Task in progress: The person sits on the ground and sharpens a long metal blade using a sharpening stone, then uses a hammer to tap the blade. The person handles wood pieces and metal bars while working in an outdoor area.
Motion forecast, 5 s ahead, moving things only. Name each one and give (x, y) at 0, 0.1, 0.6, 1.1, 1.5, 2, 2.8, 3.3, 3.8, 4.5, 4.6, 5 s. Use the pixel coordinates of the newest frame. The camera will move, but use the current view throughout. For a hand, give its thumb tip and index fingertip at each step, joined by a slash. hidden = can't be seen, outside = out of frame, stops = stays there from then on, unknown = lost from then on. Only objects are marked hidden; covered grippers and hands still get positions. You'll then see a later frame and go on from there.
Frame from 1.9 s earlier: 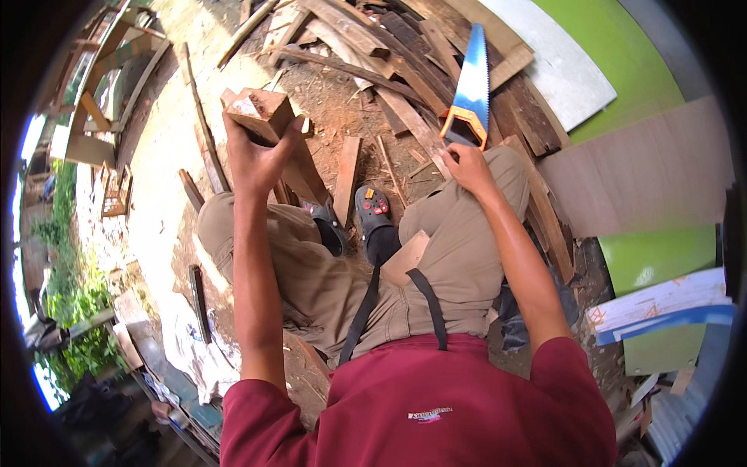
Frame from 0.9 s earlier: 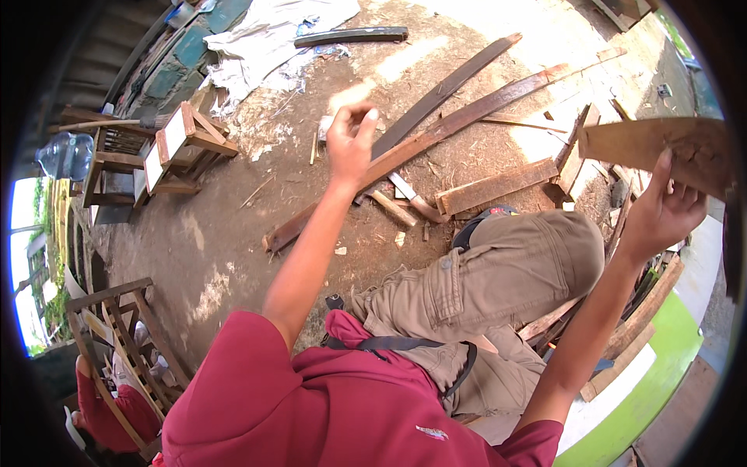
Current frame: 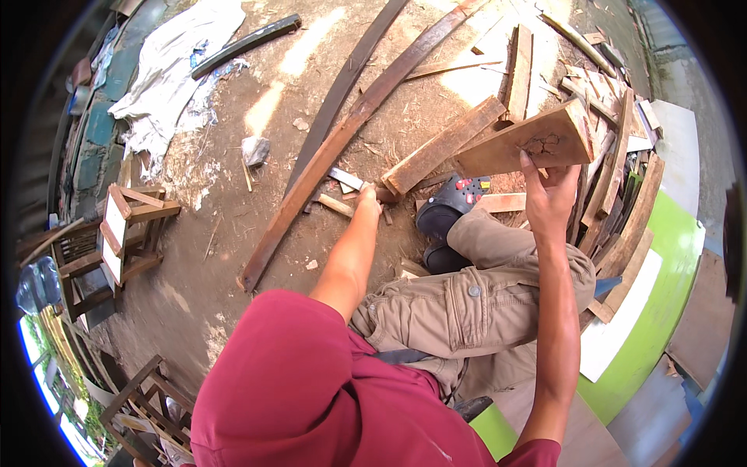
short wooden beam: (531, 142) (534, 143) (535, 146) (524, 132) (570, 130) (630, 210) (509, 208) (512, 215) (536, 229) (521, 234) stops
machete with wooden handle: (356, 184) (356, 184) (356, 183) (341, 182) (393, 164) (554, 203) (524, 172) (579, 158) (564, 158) (575, 185) (578, 186) (572, 194)
left hand: (373, 182)/(377, 186) (370, 186)/(374, 190) (368, 179)/(374, 183) (359, 183)/(357, 183) (408, 177)/(408, 179) (437, 122)/(450, 145) (507, 204)/(509, 231) (568, 227)/(572, 201) (561, 228)/(556, 219) (569, 237)/(569, 224) (568, 241)/(572, 228) (544, 255)/(560, 229)
right hand: (527, 155)/(554, 134) (532, 157)/(560, 135) (530, 159)/(560, 138) (525, 149)/(550, 134) (573, 144)/(599, 140) (632, 235)/(649, 232) (513, 225)/(531, 211) (511, 231)/(543, 213) (543, 253)/(551, 237) (558, 261)/(570, 243) (565, 264)/(573, 246) (570, 273)/(577, 252)

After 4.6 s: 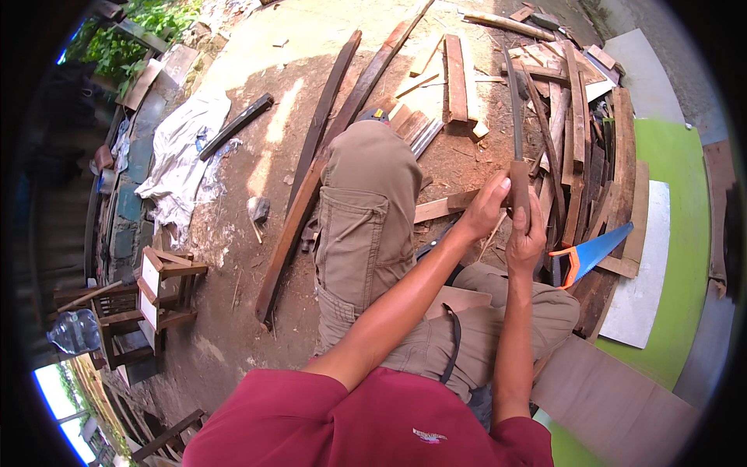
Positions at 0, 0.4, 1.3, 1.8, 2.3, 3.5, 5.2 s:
short wooden beam: (465, 201) (478, 201) (494, 193) (493, 192) (505, 189) (507, 203) (536, 62)
machete with wooden handle: (517, 140) (514, 151) (608, 183) (578, 165) (479, 190) (490, 206) (639, 187)
left hand: (506, 185)/(515, 175) (505, 216)/(508, 184) (498, 204)/(498, 172) (501, 211)/(496, 176) (513, 207)/(504, 175) (510, 213)/(511, 187) (532, 65)/(565, 38)
right hand: (519, 210)/(527, 193) (528, 217)/(536, 197) (584, 259)/(581, 235) (543, 231)/(548, 232) (525, 225)/(536, 219) (522, 245)/(537, 243) (626, 198)/(624, 218)

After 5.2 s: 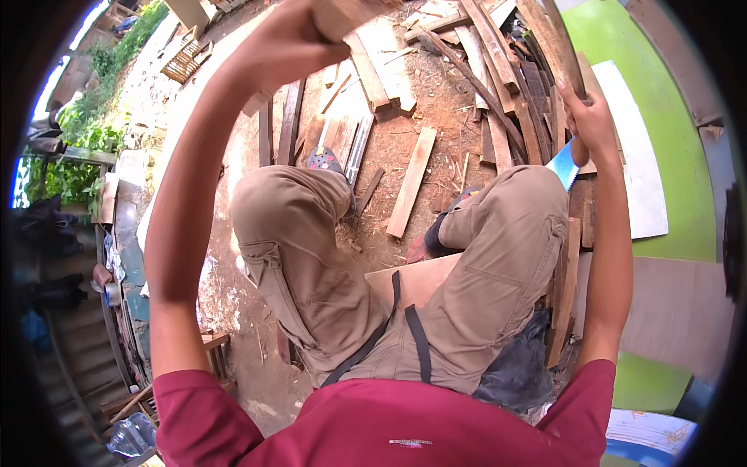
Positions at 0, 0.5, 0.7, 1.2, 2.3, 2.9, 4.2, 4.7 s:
short wooden beam: (344, 14) (370, 110) (364, 106) (327, 139) (354, 126) (362, 131) stops
machete with wooden handle: (563, 64) (463, 102) (447, 103) (450, 130) (453, 136) (455, 145) (415, 116) (419, 105)
wide dark plank with pale edge strip: (376, 68) (376, 68) (376, 68) (376, 68) (394, 90) stops
left hand: (337, 19)/outside (352, 128)/(373, 99) (352, 126)/(367, 99) (365, 138)/(369, 122) (392, 130)/(397, 113) (401, 133)/(395, 118) stops
right hand: (557, 84)/(567, 106) (475, 137)/(492, 143) (456, 133)/(472, 138) (451, 149)/(464, 134) (415, 151)/(428, 148) (462, 171)/(474, 157) (424, 144)/(432, 145) (426, 139)/(435, 139)

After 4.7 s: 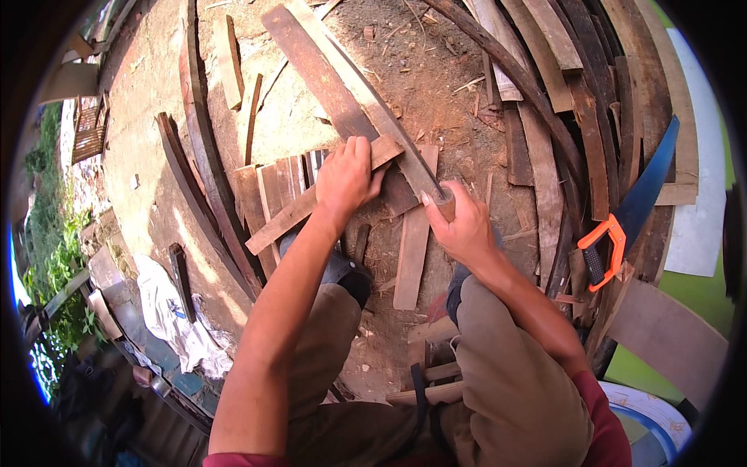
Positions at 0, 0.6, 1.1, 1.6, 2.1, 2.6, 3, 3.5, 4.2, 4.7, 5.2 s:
machete with wooden handle: (397, 131) (408, 143) (416, 128) (410, 157) (410, 148) (405, 130) (402, 137) (412, 158) (412, 164) (413, 155) (410, 147)
right hand: (427, 202)/(440, 186) (435, 206)/(444, 193) (439, 209)/(444, 194) (430, 206)/(441, 193) (436, 205)/(446, 198) (429, 207)/(437, 194) (429, 212)/(437, 198) (435, 214)/(444, 197) (433, 217)/(439, 207) (436, 221)/(443, 211) (430, 218)/(434, 203)

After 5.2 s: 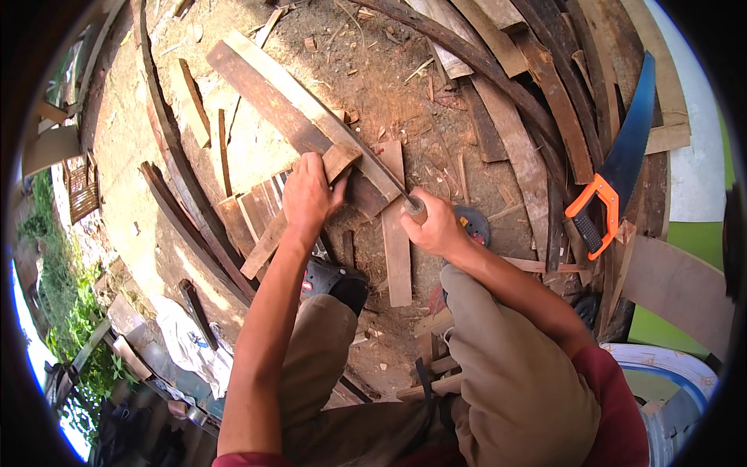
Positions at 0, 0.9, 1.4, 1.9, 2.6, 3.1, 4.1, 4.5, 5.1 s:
machete with wooden handle: (368, 149) (377, 165) (356, 130) (361, 151) (371, 143) (377, 166) (385, 170) (372, 157) (366, 153)
right hand: (402, 215)/(406, 199) (410, 211)/(417, 201) (396, 208)/(403, 199) (399, 217)/(406, 203) (410, 220)/(418, 208) (411, 224)/(419, 217) (423, 236)/(431, 235) (399, 217)/(415, 220) (398, 213)/(413, 214)

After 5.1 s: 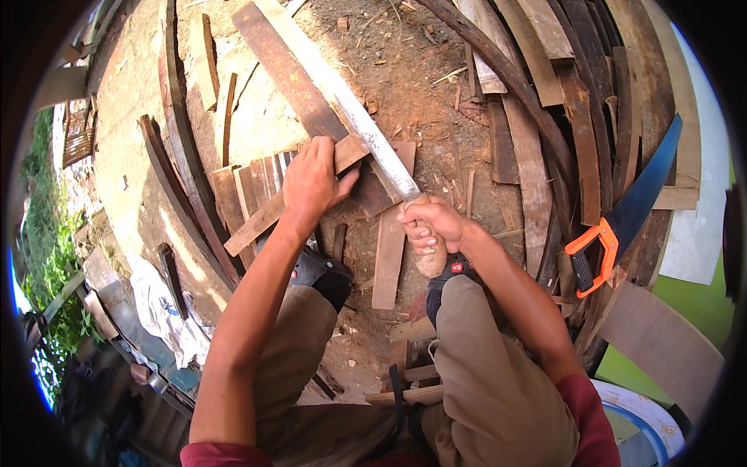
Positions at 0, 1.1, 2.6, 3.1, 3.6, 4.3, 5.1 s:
machete with wooden handle: (379, 149) (376, 140) (367, 133) (382, 119) (380, 150) stops
right hand: (400, 217)/(416, 222) (393, 201)/(403, 207) (396, 201)/(393, 155) (404, 195)/(408, 147) (407, 223)/(409, 180) (411, 225)/(412, 182) (412, 227)/(412, 183)

